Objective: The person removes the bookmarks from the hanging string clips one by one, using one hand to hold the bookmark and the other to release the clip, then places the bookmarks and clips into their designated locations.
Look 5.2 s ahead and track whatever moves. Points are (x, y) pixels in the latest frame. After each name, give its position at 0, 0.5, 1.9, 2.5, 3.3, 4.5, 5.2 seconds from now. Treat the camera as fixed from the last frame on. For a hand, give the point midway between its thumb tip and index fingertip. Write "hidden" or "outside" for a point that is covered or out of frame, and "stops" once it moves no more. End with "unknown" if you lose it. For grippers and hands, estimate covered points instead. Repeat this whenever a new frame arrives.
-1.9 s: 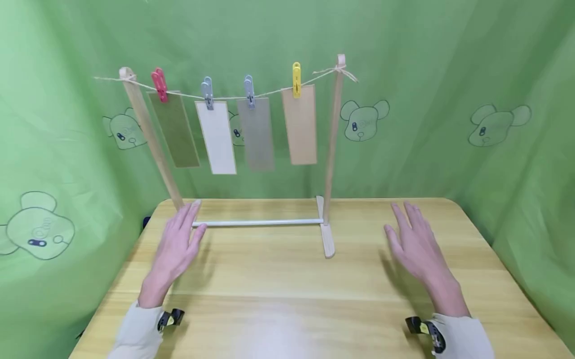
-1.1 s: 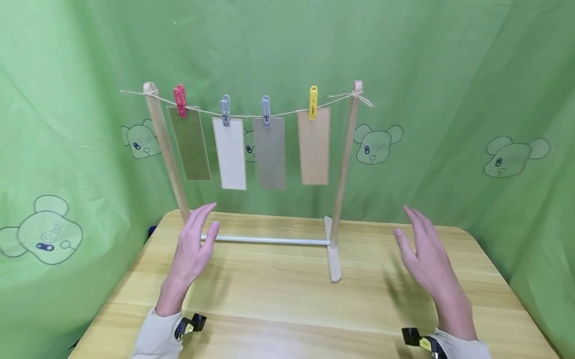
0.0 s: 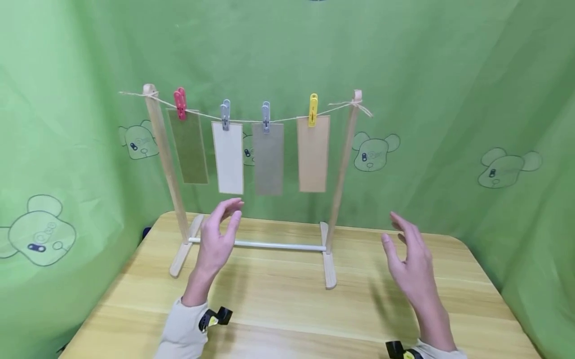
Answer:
left hand: (255, 207) (271, 206) (305, 192) (311, 188) (320, 184) stops
right hand: (400, 224) (392, 215) (366, 175) (365, 159) (355, 149) (331, 102) (325, 95)

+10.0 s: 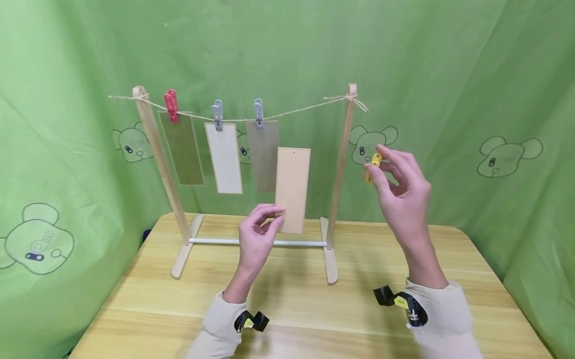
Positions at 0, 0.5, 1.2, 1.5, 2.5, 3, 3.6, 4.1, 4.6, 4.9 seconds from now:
tan bookmark: (292, 190) (289, 198) (285, 202) (286, 206) (294, 223) (294, 229) (298, 237) (299, 247) (301, 257) (304, 265)
yellow clothespin: (373, 168) (372, 185) (375, 199) (376, 208) (368, 215) (368, 217) (370, 223) (368, 228) (366, 233) (366, 239)
left hand: (297, 214) (297, 220) (294, 225) (294, 229) (302, 243) (302, 246) (305, 252) (305, 261) (309, 271) (312, 277)
right hand: (385, 159) (385, 181) (389, 197) (389, 204) (380, 214) (380, 217) (381, 221) (381, 227) (378, 232) (378, 235)

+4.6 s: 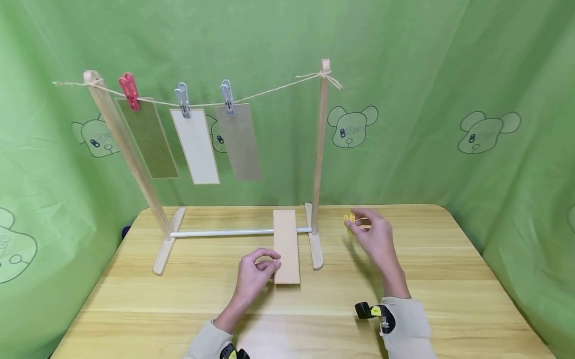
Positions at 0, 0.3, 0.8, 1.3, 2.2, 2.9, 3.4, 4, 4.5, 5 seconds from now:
tan bookmark: (286, 246) (289, 253) (293, 264) (294, 269) (295, 271) stops
yellow clothespin: (349, 218) (350, 224) (349, 233) (348, 243) (350, 247) (352, 255) stops
left hand: (293, 259) (297, 266) (301, 273) (303, 277) (304, 282) (307, 280) (305, 276) (298, 253) (292, 229) (286, 220)
right hand: (362, 217) (362, 219) (361, 225) (359, 235) (360, 238) (364, 246) (366, 242) (367, 233) (369, 223) (368, 218)

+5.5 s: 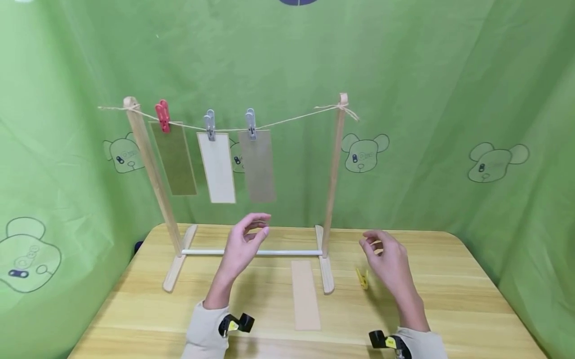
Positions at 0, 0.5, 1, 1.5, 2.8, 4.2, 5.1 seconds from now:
left hand: (284, 223) (272, 214) (271, 211) (271, 209) (273, 201) (271, 203) (268, 205)
right hand: (375, 238) (374, 236) (371, 231) (361, 232) (319, 193) (277, 111) (261, 111)

